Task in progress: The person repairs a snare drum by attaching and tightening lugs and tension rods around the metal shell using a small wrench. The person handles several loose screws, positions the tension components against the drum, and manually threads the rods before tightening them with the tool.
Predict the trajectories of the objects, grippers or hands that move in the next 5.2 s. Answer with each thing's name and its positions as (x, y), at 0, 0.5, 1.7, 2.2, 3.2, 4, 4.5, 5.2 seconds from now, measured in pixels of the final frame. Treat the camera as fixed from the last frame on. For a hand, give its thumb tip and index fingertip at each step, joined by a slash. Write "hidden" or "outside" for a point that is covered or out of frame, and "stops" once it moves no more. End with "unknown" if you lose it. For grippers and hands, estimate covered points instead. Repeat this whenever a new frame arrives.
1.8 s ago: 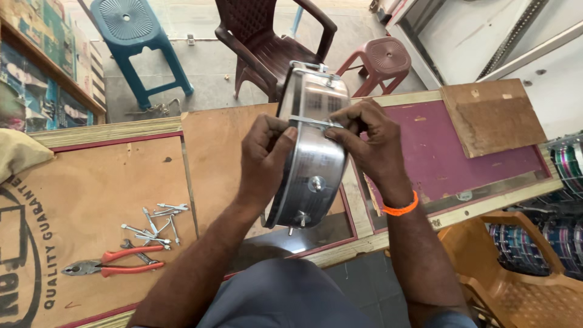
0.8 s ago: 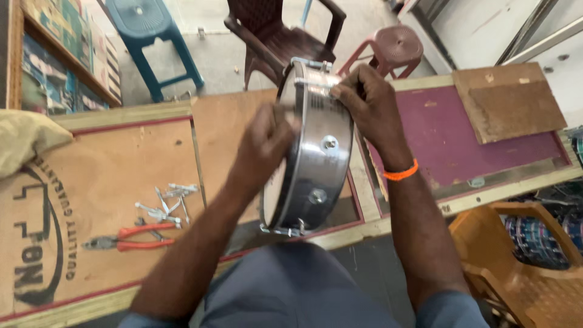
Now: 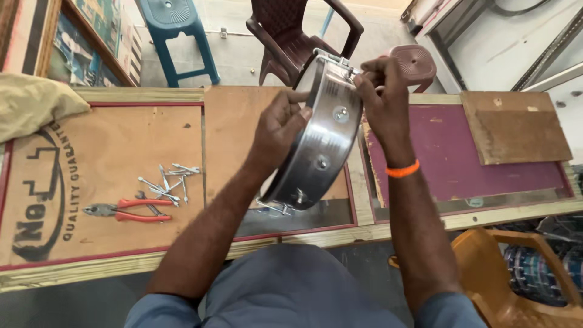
chrome snare drum: (317, 132) (318, 129) (305, 112) (314, 118) (305, 122) (301, 114) (307, 126) (308, 123)
hooked metal tension rod: (337, 66) (327, 51) (313, 52) (323, 53) (308, 49) (285, 44) (312, 48) (305, 44)
hooked metal tension rod: hidden hidden hidden (204, 156) (330, 103) (353, 133) (351, 148) (347, 138)
small metal nut: hidden hidden hidden hidden hidden (367, 141) (366, 155) (358, 142)
left hand: (307, 112)/(309, 101) (302, 136)/(295, 137) (198, 180)/(209, 172) (203, 158)/(204, 151) (327, 101)/(331, 97) (345, 134)/(345, 127) (340, 148)/(343, 142) (339, 143)/(336, 139)
right hand: (357, 79)/(366, 72) (323, 150)/(329, 130) (320, 161)/(333, 154) (325, 159)/(331, 155) (323, 155)/(336, 130) (357, 143)/(357, 133) (367, 154)/(371, 138) (372, 182)/(382, 160)

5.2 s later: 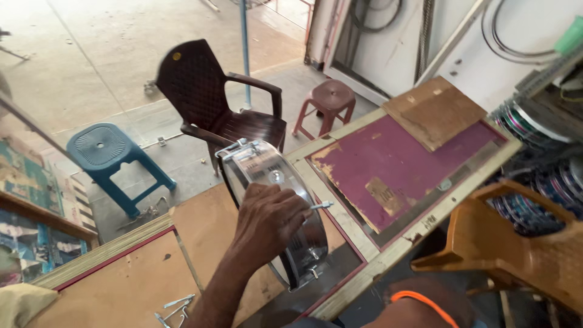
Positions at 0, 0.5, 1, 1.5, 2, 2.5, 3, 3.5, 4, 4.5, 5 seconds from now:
hooked metal tension rod: (239, 150) (246, 153) (249, 151) (250, 149) (253, 148) stops
hooked metal tension rod: (314, 207) (323, 215) (325, 214) (321, 213) (324, 213) (324, 215) (329, 217) stops
small metal nut: (325, 205) (337, 213) (339, 212) (335, 211) (340, 210) (337, 214) stops
left hand: (310, 215)/(306, 212) (315, 223)/(313, 216) (318, 222)/(314, 216) (318, 222)/(316, 213) (319, 222)/(316, 215) (320, 223)/(315, 217) (322, 225)/(319, 217) stops
right hand: (356, 238)/(353, 213) (331, 218)/(330, 213) (334, 211)/(330, 205) (339, 219)/(339, 202) (337, 209)/(336, 197) (337, 213)/(336, 208) (340, 214)/(340, 208) (339, 216)/(340, 209) (343, 220)/(340, 212) (342, 221)/(342, 208) (346, 224)/(343, 208)

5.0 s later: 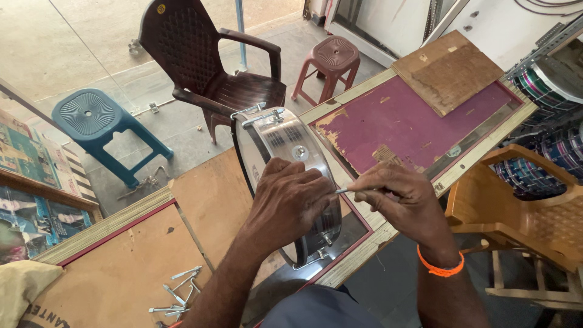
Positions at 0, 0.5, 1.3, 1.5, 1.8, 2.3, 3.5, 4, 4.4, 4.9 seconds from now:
chrome snare drum: (287, 186) (285, 185) (285, 183) (283, 181) (277, 178) (269, 173) (274, 176) (281, 182) stops
hooked metal tension rod: (260, 118) (258, 117) (259, 117) (253, 115) (244, 115) (224, 117) (235, 112) (253, 112) (272, 114) (271, 116)
hooked metal tension rod: (341, 191) (343, 189) (347, 183) (343, 177) (326, 159) (283, 146) (259, 145) (271, 151) (276, 157) (273, 161)
small metal nut: (352, 190) (363, 185) (379, 180) (369, 169) hidden hidden hidden hidden (298, 213) (325, 165)
left hand: (332, 202)/(331, 194) (332, 200)/(327, 193) (328, 197)/(321, 189) (321, 188)/(320, 180) (305, 174)/(304, 164) (265, 159)/(270, 150) (242, 158)/(238, 146) (250, 181)/(243, 150) (269, 191)/(245, 150) (261, 194)/(240, 153)
right hand: (358, 197)/(355, 181) (374, 180)/(371, 173) (364, 182)/(369, 173) (344, 186)/(349, 159) (319, 195)/(326, 181) (307, 166)/(317, 169) (308, 177)/(319, 183) (298, 198)/(312, 205) (295, 218)/(304, 218) (321, 166)/(324, 158)

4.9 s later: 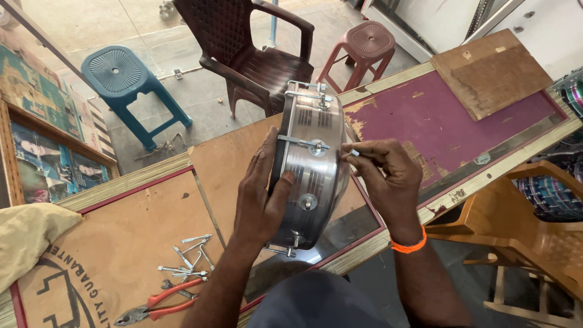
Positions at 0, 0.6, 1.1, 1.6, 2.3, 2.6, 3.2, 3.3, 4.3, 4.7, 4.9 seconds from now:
chrome snare drum: (308, 167) (312, 164) (312, 166) (315, 171) (317, 174) (316, 168) stops
hooked metal tension rod: (306, 95) (308, 94) (311, 95) (316, 98) stops
hooked metal tension rod: (302, 142) (304, 142) (306, 145) stops
small metal nut: (354, 153) (335, 148) stops
left hand: (286, 174)/(270, 129) (290, 175)/(274, 131) (293, 177)/(277, 133) stops
right hand: (351, 154)/(356, 145) (334, 152)/(340, 141) (333, 150)/(337, 144) (332, 157)/(341, 148) (362, 155)/(341, 144) (373, 160)/(343, 147) (371, 156)/(346, 144) (372, 157)/(345, 148) (367, 157)/(346, 135) (333, 160)/(343, 149) (330, 165)/(341, 143)

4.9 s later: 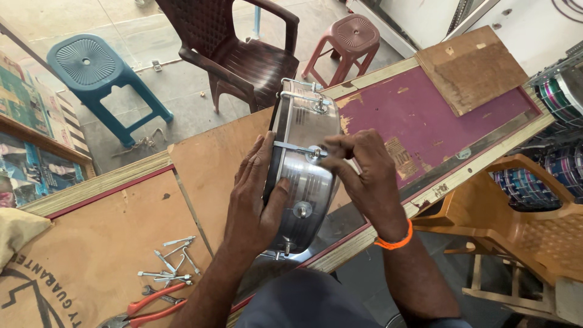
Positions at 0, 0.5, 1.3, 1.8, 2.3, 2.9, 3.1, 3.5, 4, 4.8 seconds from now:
chrome snare drum: (303, 168) (302, 169) (304, 176) (303, 176) (299, 170) (293, 185) (291, 187) (293, 187) (299, 178) (305, 185)
hooked metal tension rod: (302, 97) (305, 97) (314, 103) (314, 103) (316, 92) (286, 100) (286, 98) (296, 96) (299, 103) (299, 113)
hooked metal tension rod: (296, 148) (297, 149) (303, 153) (303, 151) (316, 132) (294, 130) (291, 132) (282, 128) (282, 135) (286, 150)
small metal nut: (322, 153) (322, 156) (325, 162) (323, 159) (338, 136) (321, 130) (315, 134) (303, 131) (312, 139) (314, 151)
left hand: (283, 182)/(266, 135) (282, 185)/(268, 136) (286, 175)/(278, 140) (288, 172)/(280, 138) (294, 199)/(274, 206) (283, 170)/(267, 188) (279, 169)/(268, 184) (262, 164)/(250, 144) (261, 156)/(247, 132) (264, 177)/(251, 152)
right hand: (317, 167)/(329, 144) (318, 166)/(328, 156) (318, 173)/(330, 158) (320, 167)/(333, 162) (330, 139)/(347, 140) (320, 138)/(325, 128) (315, 139)/(322, 133) (301, 139)/(313, 135) (311, 146)/(318, 139) (314, 157)/(317, 148)

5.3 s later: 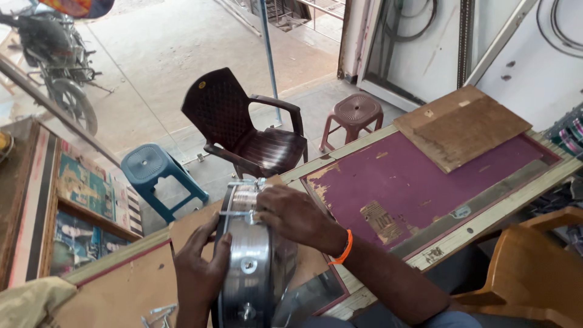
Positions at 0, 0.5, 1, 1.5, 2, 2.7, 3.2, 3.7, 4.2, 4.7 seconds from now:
chrome snare drum: (255, 255) (235, 243) (208, 235) (225, 229) (217, 228) (236, 233) (242, 244) (232, 251) stops
hooked metal tension rod: (246, 184) hidden hidden hidden hidden (225, 164) (221, 171) stops
hooked metal tension rod: (237, 213) (228, 197) (206, 182) (210, 179) (206, 179) (233, 180) (227, 189) (223, 192) (224, 189) (229, 187)
small metal nut: (255, 214) hidden hidden hidden hidden (248, 179) (244, 186) (240, 190) (240, 187) (245, 186)
hooked metal tension rod: hidden hidden hidden hidden hidden (183, 281) (251, 217) (280, 229) (282, 227) (288, 229)
left hand: (227, 236)/(215, 215) (199, 236)/(198, 216) (188, 305)/(194, 294) outside (177, 309)/(180, 303) (181, 286)/(176, 283) (237, 223)/(243, 211) (252, 233)/(264, 226) (260, 231)/(267, 224) (267, 234)/(274, 227)
right hand: (257, 217)/(263, 212) (239, 260)/(248, 218) (223, 231)/(229, 204) (236, 212)/(239, 205) (230, 217)/(234, 207) (246, 223)/(240, 214) (256, 238)/(258, 215) (294, 229)/(296, 223) (304, 229)/(304, 220) (313, 221)/(303, 220)

